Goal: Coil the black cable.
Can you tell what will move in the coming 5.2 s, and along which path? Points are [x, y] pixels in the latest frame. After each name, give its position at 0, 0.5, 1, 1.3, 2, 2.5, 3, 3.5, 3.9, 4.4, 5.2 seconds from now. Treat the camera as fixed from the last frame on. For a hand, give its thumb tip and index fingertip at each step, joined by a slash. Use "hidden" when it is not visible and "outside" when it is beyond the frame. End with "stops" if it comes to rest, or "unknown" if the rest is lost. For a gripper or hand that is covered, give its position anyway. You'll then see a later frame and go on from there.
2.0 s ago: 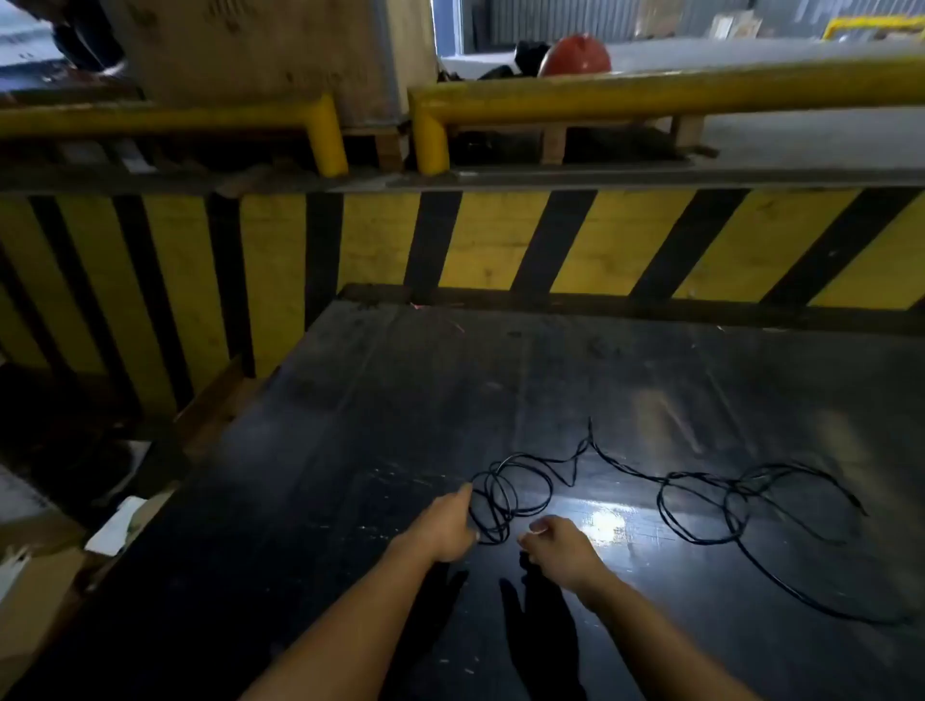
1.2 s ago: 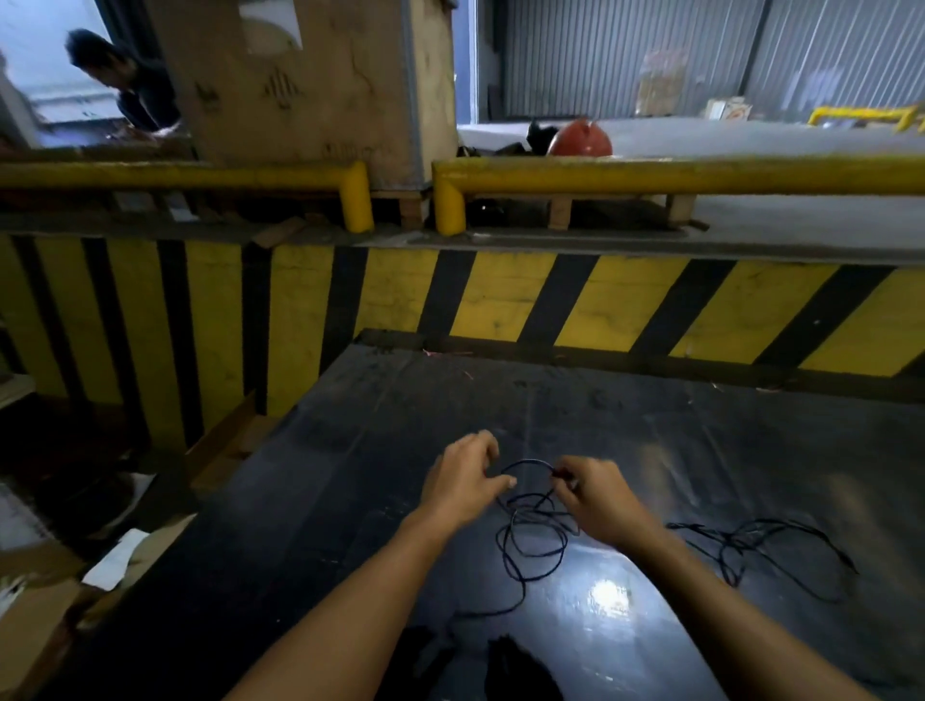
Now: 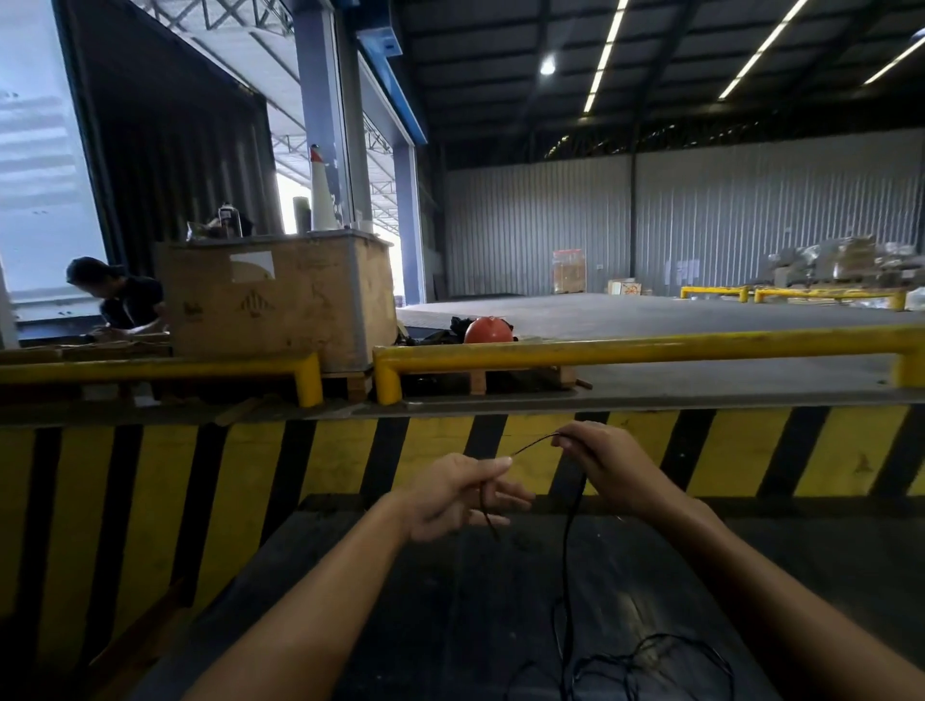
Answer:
black cable: [567, 578] [514, 519] [602, 573] [574, 591] [674, 607] [517, 539] [538, 573] [484, 488] [492, 578] [510, 473] [506, 451]
left hand: [514, 462]/[513, 497] [483, 396]/[495, 373] [471, 465]/[486, 458] [541, 456]/[583, 460] [526, 506]/[543, 518] [506, 387]/[528, 372] [572, 522]/[609, 544] [501, 419]/[516, 406] [528, 533]/[560, 559] [521, 419]/[547, 408] [507, 403]/[532, 388]
right hand: [560, 440]/[549, 440] [501, 540]/[510, 563] [598, 423]/[595, 429] [596, 416]/[589, 430] [602, 417]/[603, 423] [530, 589]/[542, 615] [615, 407]/[617, 414] [535, 629]/[557, 650] [610, 428]/[611, 438] [501, 636]/[516, 645] [496, 631]/[511, 652]

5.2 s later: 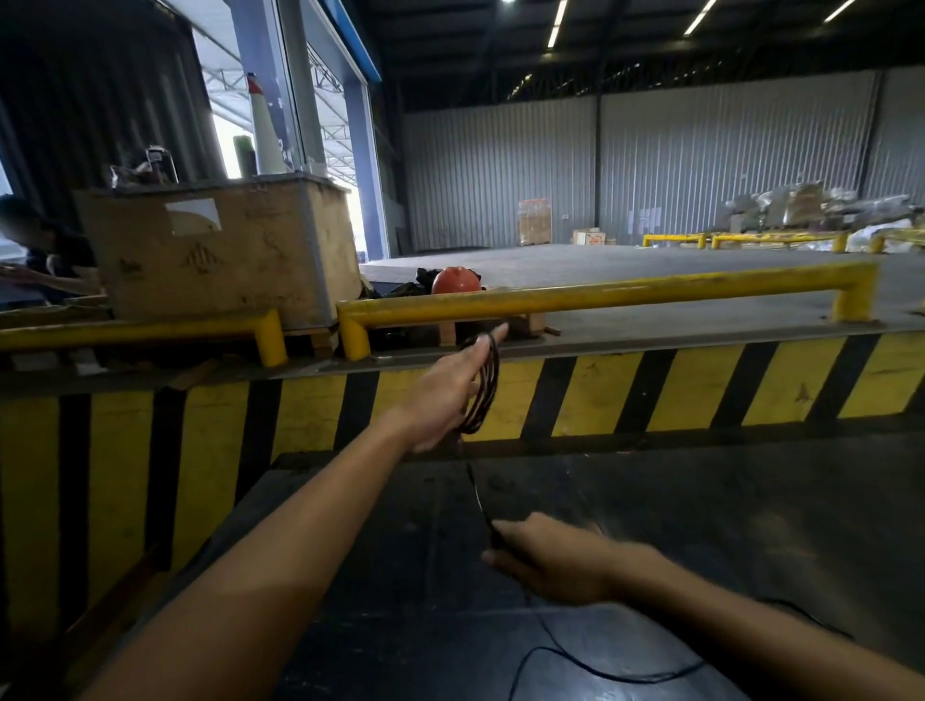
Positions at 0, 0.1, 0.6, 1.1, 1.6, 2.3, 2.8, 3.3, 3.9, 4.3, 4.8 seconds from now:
black cable: [483, 387] [460, 419] [509, 457] [459, 426] [527, 414] [494, 487] [512, 362] [486, 494] [497, 427] [491, 443] [518, 574]
left hand: [483, 337]/[508, 322] [475, 373]/[492, 361] [524, 391]/[570, 391] [482, 386]/[499, 378] [524, 352]/[576, 349] [534, 450]/[544, 469] [501, 308]/[536, 292] [513, 443]/[533, 457] [463, 362]/[493, 405] [434, 407]/[473, 443] [487, 459]/[516, 522]
right hand: [479, 555]/[494, 572] [507, 508]/[521, 521] [542, 408]/[528, 422] [541, 451]/[555, 465] [530, 430]/[517, 435] [562, 388]/[568, 387] [482, 508]/[491, 523] [547, 417]/[544, 423] [532, 414]/[499, 420] [531, 407]/[500, 403] [505, 535]/[516, 540]

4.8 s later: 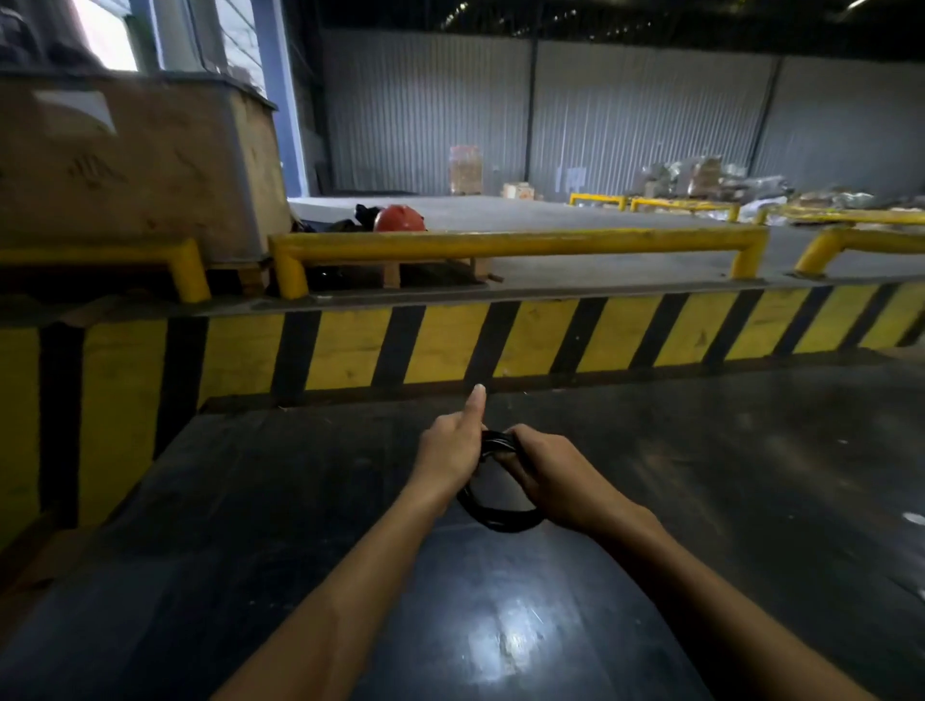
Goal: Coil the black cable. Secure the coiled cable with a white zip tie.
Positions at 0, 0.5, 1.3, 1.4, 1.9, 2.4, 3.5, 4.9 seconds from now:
black cable: [503, 481] [536, 554] outside outside [417, 692] [524, 548] [523, 487] [560, 494]
white tie with black strap: hidden outside outside outside [498, 688] [584, 510] [604, 436] [572, 453]
left hand: [474, 381]/[496, 439] [500, 473]/[496, 527] [434, 636]/[407, 681] [417, 641]/[397, 688] [434, 612]/[437, 620] [552, 484]/[553, 486] [515, 421]/[523, 441] [556, 429]/[565, 438]
right hand: [493, 448]/[500, 454] [554, 544]/[542, 542] [480, 674]/[489, 687] [498, 688]/[496, 698] [501, 676]/[507, 685] [581, 496]/[573, 491] [615, 439]/[615, 440] [577, 443]/[581, 445]

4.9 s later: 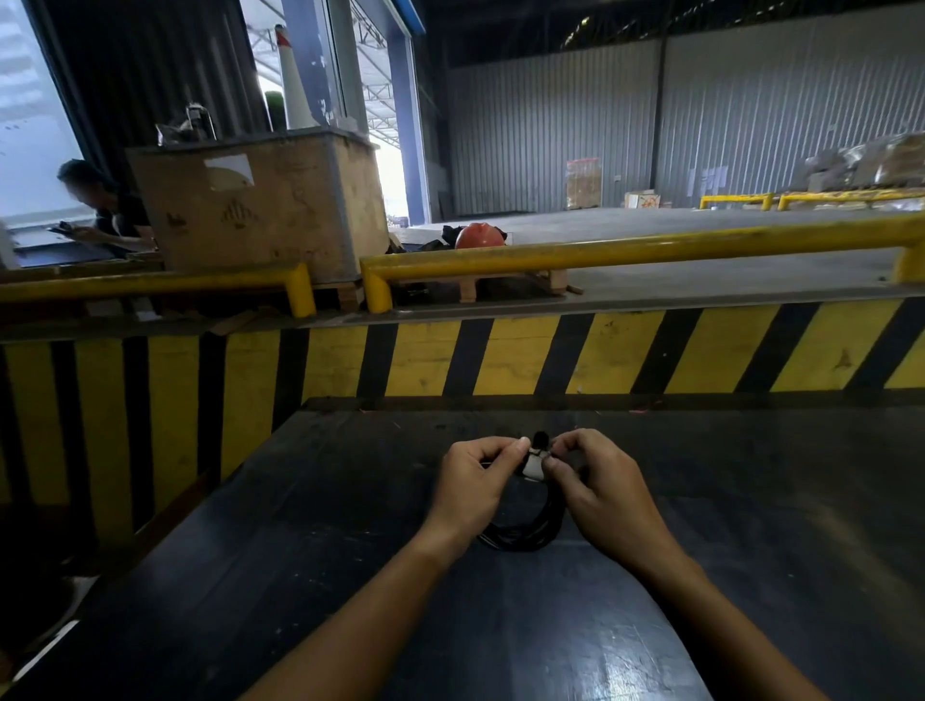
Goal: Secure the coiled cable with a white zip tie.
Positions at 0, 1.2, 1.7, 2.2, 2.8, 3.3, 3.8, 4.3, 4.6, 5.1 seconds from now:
black cable: [520, 506] [486, 655] outside [478, 673] [562, 541] [563, 539] [549, 542] [555, 535] [585, 510] [574, 501]
white tie with black strap: [533, 464] [531, 642] outside [501, 679] [596, 558] [591, 569] [574, 580] [589, 586] [615, 559] [595, 550]
white tie with black strap: outside outside outside [559, 615] [603, 503] [646, 468] [633, 541] [616, 508] [636, 490] [599, 507]
left hand: [523, 438]/[537, 449] [479, 639]/[472, 626] outside/[413, 664] [499, 629]/[505, 619] [582, 497]/[593, 505] [584, 495]/[590, 514] [575, 489]/[577, 507] [575, 424]/[576, 461] [576, 513]/[570, 482] [570, 489]/[572, 474]
right hand: [547, 455]/[548, 457] [560, 630]/[567, 625] outside [561, 615]/[570, 603] [601, 520]/[605, 494] [652, 460]/[638, 470] [601, 516]/[605, 516] [585, 509]/[578, 505] [617, 483]/[610, 496] [580, 494]/[581, 502]

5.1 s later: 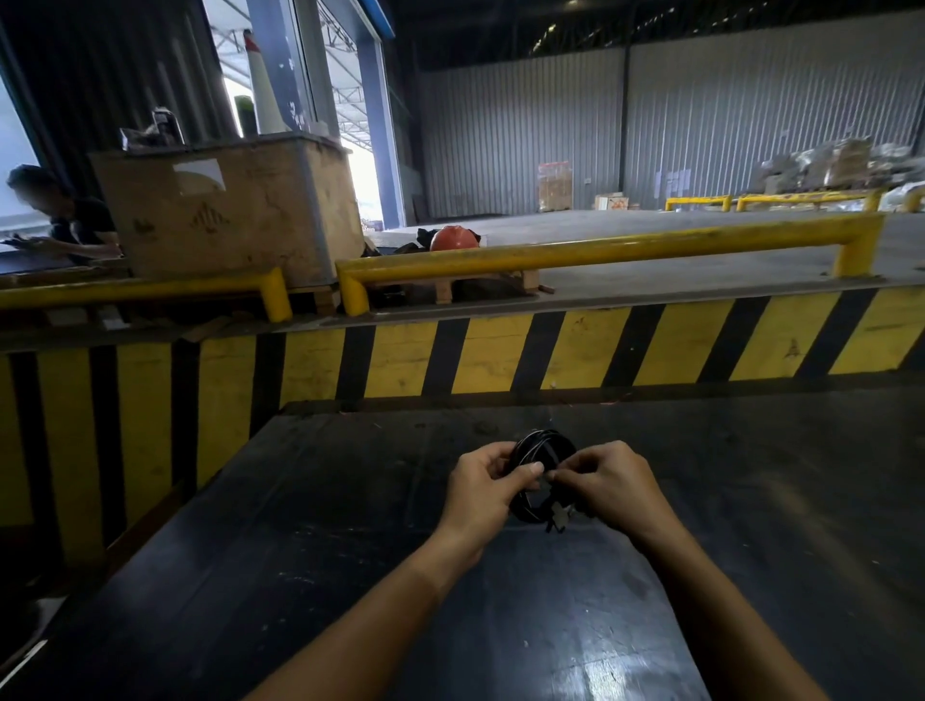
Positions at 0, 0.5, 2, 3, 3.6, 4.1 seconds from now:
black cable: [542, 477] [550, 489] [519, 552] [524, 616] [509, 625] [501, 602]
white tie with black strap: [559, 516] [576, 532] [488, 593] [480, 629] [478, 627] [471, 602]
white tie with black strap: [562, 478] [565, 477] [535, 509] [566, 593] [543, 603] [528, 579]
left hand: [539, 466]/[540, 452] [545, 476]/[552, 462] [528, 532]/[512, 440] [508, 612]/[511, 605] [477, 632]/[475, 616] [470, 614]/[466, 598]
right hand: [548, 471]/[548, 478] [554, 470]/[554, 474] [536, 511]/[538, 512] [550, 601]/[555, 593] [539, 632]/[549, 603] [527, 601]/[541, 583]

